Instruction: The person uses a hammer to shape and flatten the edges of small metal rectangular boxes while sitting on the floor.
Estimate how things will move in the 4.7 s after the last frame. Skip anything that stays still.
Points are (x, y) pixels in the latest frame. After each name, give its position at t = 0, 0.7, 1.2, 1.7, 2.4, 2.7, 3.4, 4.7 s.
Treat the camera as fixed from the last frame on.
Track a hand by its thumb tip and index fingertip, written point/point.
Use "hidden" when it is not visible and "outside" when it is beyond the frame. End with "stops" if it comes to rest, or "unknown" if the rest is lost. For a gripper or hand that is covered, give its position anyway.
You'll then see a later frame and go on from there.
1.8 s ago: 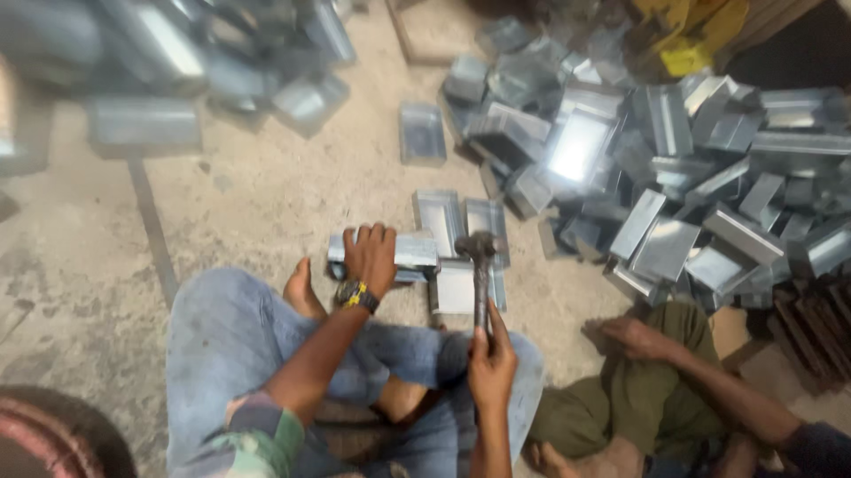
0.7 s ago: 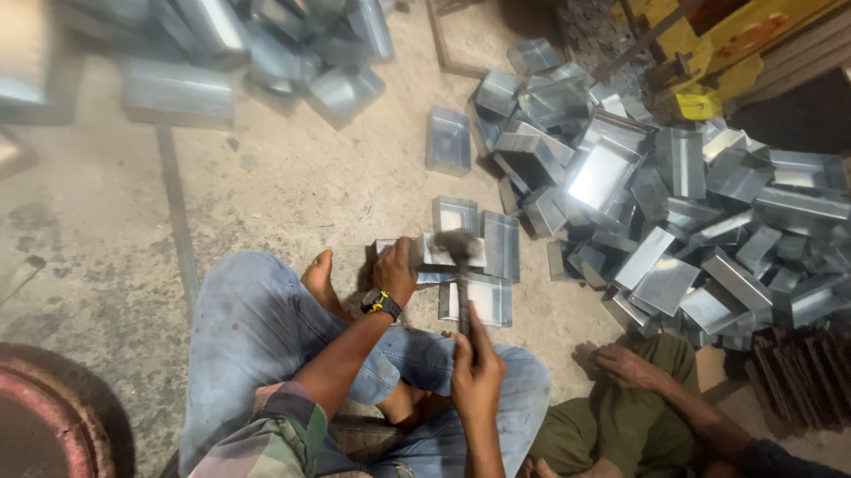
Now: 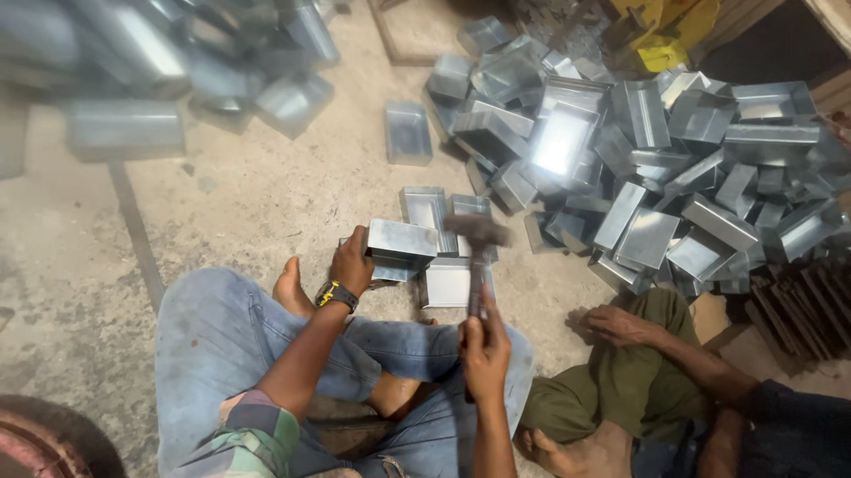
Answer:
ball-peen hammer: (476, 272) (496, 285) (485, 287) (512, 272) (492, 249) (503, 229) (389, 257) (463, 263)
open sheet-metal box: (402, 248) (395, 242) (391, 249) (401, 246) (417, 240) (415, 243) (416, 245) (398, 236)
left hand: (363, 253)/(365, 231) (357, 248)/(361, 229) (358, 243)/(361, 227) (393, 231)/(393, 226) (371, 255)/(366, 227) (361, 263)/(356, 240) (361, 262)/(357, 236) (361, 255)/(353, 234)
right hand: (474, 319)/(489, 289) (492, 330)/(505, 301) (481, 329)/(494, 299) (504, 321)/(522, 289) (490, 304)/(505, 268) (466, 290)/(491, 251) (408, 298)/(412, 271) (457, 319)/(476, 288)

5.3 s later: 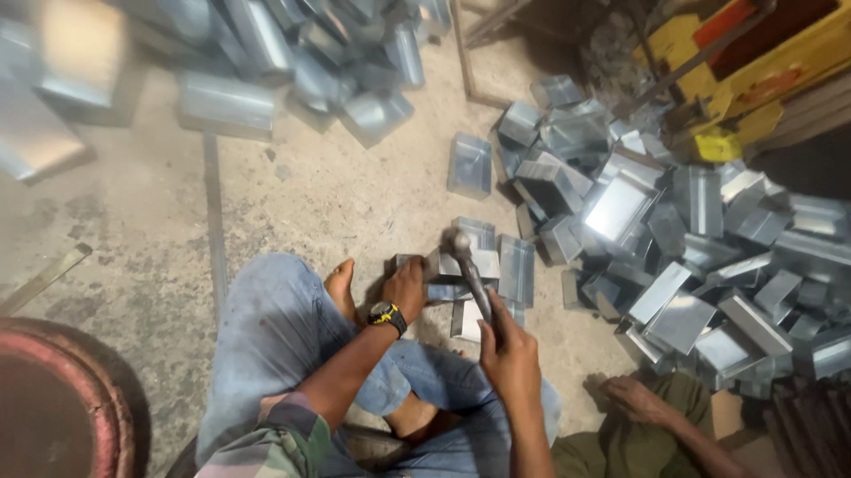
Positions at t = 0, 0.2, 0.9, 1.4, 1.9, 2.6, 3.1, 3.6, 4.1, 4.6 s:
ball-peen hammer: (473, 281) (509, 283) (502, 316) (528, 347) (530, 352) (521, 374) (520, 358) (534, 355) (547, 368) (527, 356)
open sheet-metal box: (465, 271) (468, 272) (455, 275) (449, 285) outside hidden hidden hidden hidden hidden
open sheet-metal box: (476, 321) (476, 321) (476, 321) (476, 321) (476, 321) (476, 321) (476, 321) (476, 321) (490, 330) (455, 290)
left hand: (422, 281)/(420, 263) (421, 282)/(421, 262) (418, 286)/(417, 265) (423, 281)/(414, 257) outside (476, 265)/(464, 248) (406, 262)/(392, 257) (427, 267)/(421, 255) (462, 342)/(463, 342) (422, 307)/(427, 308)
right hand: (489, 320)/(507, 286) (507, 336)/(528, 303) (489, 362)/(502, 343) (518, 355)/(523, 352) (522, 356)/(519, 349) (493, 403)/(514, 386) (497, 383)/(514, 371) (508, 382)/(523, 371) (517, 386)/(527, 376) (502, 380)/(512, 367)

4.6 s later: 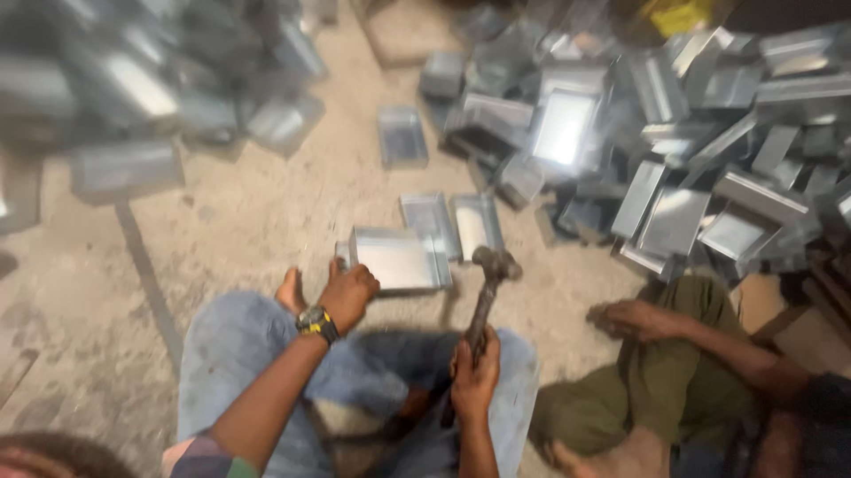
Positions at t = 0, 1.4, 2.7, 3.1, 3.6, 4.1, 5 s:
ball-peen hammer: (484, 303) (453, 273) (471, 279) (475, 279) (486, 280) (447, 284) (464, 255)
open sheet-metal box: (400, 260) (381, 246) (397, 254) (384, 242) (384, 239) (379, 240) (374, 254)
left hand: (367, 291)/(374, 290) (388, 241)/(370, 208) (406, 266)/(394, 220) (399, 256)/(376, 209) (395, 256)/(386, 225) (394, 260)/(382, 228) (392, 274)/(377, 238)
right hand: (464, 337)/(473, 319) (443, 310)/(463, 281) (463, 305)/(480, 282) (461, 316)/(480, 291) (466, 316)/(488, 289) (447, 316)/(458, 292) (457, 292)/(474, 264)

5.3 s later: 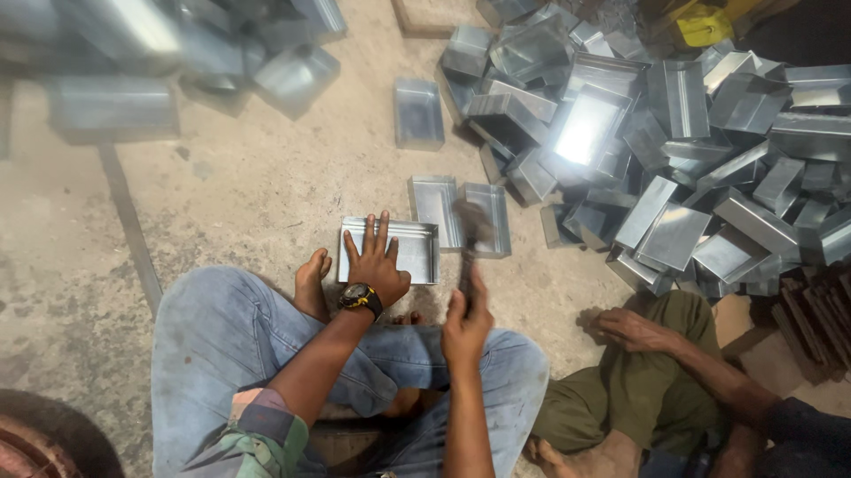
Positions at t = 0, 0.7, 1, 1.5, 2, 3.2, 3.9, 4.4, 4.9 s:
ball-peen hammer: (469, 259) (466, 273) (488, 285) (565, 280) (502, 263) (536, 268) (406, 264) (477, 272) (553, 253)
open sheet-metal box: (390, 251) (394, 256) (398, 237) (394, 245) (395, 246) (414, 253) (425, 244) (403, 241) (408, 247)
left hand: (402, 277)/(393, 238) (394, 234)/(402, 215) (404, 237)/(410, 224) (411, 254)/(405, 232) (411, 254)/(405, 233) (360, 255)/(358, 230) (372, 256)/(366, 236) (376, 238)/(375, 220) (397, 235)/(399, 228)
right hand: (460, 293)/(477, 267) (458, 304)/(469, 288) (479, 300)/(475, 296) (527, 276)/(522, 266) (495, 269)/(495, 263) (510, 284)/(496, 274) (418, 279)/(416, 291) (475, 290)/(462, 294) (529, 273)/(508, 270)

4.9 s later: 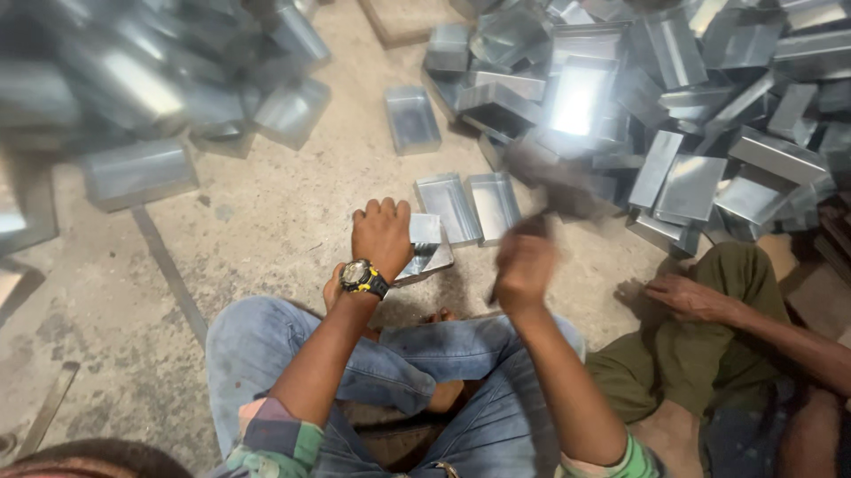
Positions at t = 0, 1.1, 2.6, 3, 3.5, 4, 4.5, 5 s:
ball-peen hammer: (545, 212) (478, 256) (562, 252) (541, 248) (486, 258) (462, 266) (456, 277) (474, 270)
open sheet-metal box: (412, 236) (418, 239) (397, 252) (399, 249) (393, 237) (397, 244) (405, 239) (166, 34)
left hand: (399, 227)/(400, 220) (402, 229)/(403, 221) (401, 256)/(397, 239) (398, 252)/(396, 239) (394, 244)/(392, 230) (392, 238)/(393, 229) (390, 261)/(387, 235) (135, 74)/(140, 80)
right hand: (525, 236)/(507, 238) (481, 266)/(480, 275) (523, 263)/(519, 246) (531, 275)/(511, 281) (482, 279)/(466, 295) (469, 276)/(461, 300) (458, 287)/(451, 304) (472, 280)/(463, 297)

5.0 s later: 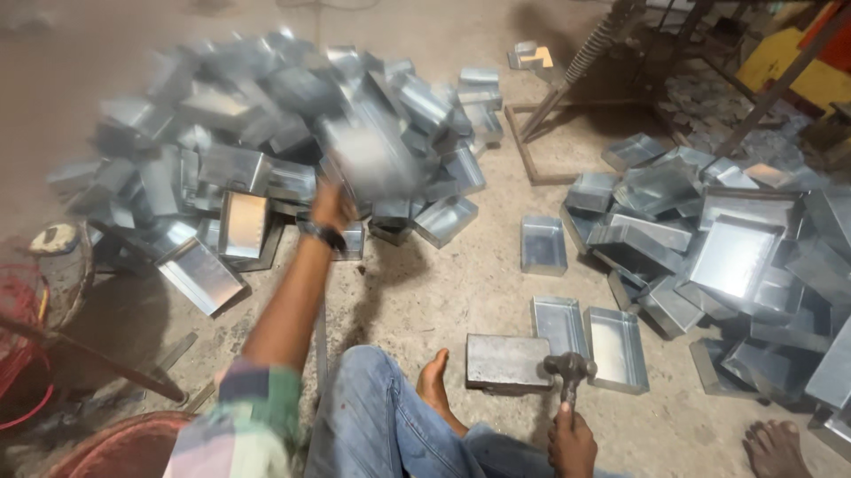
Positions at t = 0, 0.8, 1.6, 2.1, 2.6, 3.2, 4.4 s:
ball-peen hammer: (568, 392) (608, 411) (576, 392) (565, 388) (570, 387) (562, 408) (602, 391)
open sheet-metal box: (558, 328) (550, 332) (498, 346) (508, 348) (504, 341) (509, 356) (523, 347)
left hand: (346, 176)/(348, 180) (526, 337)/(534, 328) (488, 381)/(494, 370) (475, 347)/(469, 346) (489, 332)/(466, 298) (516, 351)/(513, 305) (502, 338)/(510, 321)
right hand: (563, 401)/(550, 418) (601, 420)/(584, 436) (568, 408)/(575, 398) (558, 404)/(568, 394) (564, 401)/(576, 386) (556, 421)/(572, 410) (597, 405)/(605, 389)

